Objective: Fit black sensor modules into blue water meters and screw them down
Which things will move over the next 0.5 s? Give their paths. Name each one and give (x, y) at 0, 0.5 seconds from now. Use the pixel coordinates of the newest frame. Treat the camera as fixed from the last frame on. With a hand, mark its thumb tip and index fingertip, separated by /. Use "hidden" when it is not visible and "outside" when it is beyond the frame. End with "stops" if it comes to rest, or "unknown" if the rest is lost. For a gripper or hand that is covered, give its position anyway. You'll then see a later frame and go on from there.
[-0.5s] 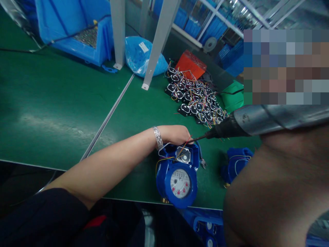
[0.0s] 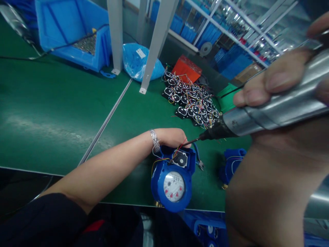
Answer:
electric screwdriver: (295, 89) (323, 64)
left hand: (187, 147)/(180, 149) (194, 149)/(182, 153)

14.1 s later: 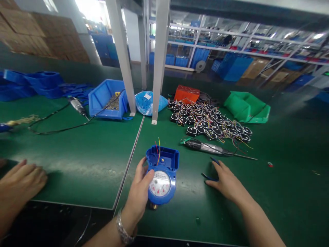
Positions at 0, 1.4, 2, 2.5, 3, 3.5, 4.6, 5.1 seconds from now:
blue water meter: (161, 175) (169, 181) (167, 180) (168, 180) (169, 181) (171, 182) (170, 182) (173, 181)
blue-handled pliers: (215, 174) (166, 130) (152, 132) (156, 132) (211, 165) (223, 168) stops
left hand: (151, 168)/(145, 158) (167, 162)/(167, 162) (165, 161)/(163, 163) (165, 161)/(164, 163) (165, 160)/(164, 162) (164, 157)/(162, 160) (166, 159)/(164, 164) (169, 159)/(166, 161)
right hand: (210, 180)/(214, 162) (188, 155)/(192, 135) (177, 154)/(180, 136) (176, 154)/(181, 136) (213, 168)/(211, 155) (214, 163)/(215, 153) (177, 139)/(176, 134) (171, 139)/(176, 133)

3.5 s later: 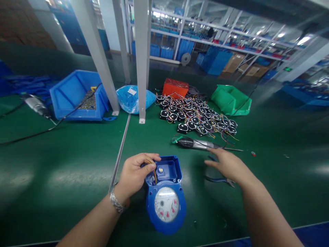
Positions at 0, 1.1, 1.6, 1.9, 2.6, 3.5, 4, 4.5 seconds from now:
black sensor module with wires: hidden (170, 133) (166, 136) (164, 134) (151, 135) (177, 154) (174, 161) (168, 168)
left hand: (155, 164)/(154, 168) (158, 166)/(156, 172) (161, 167)/(158, 169) (147, 150)/(147, 147) (135, 147)/(138, 144) (163, 170)/(153, 167) (162, 171)/(162, 165) (151, 161)/(153, 172)
right hand: (207, 160)/(207, 149) (168, 137)/(167, 132) (161, 139)/(166, 131) (162, 137)/(167, 133) (151, 138)/(152, 133) (179, 159)/(176, 152) (177, 166)/(174, 159) (175, 174)/(167, 167)

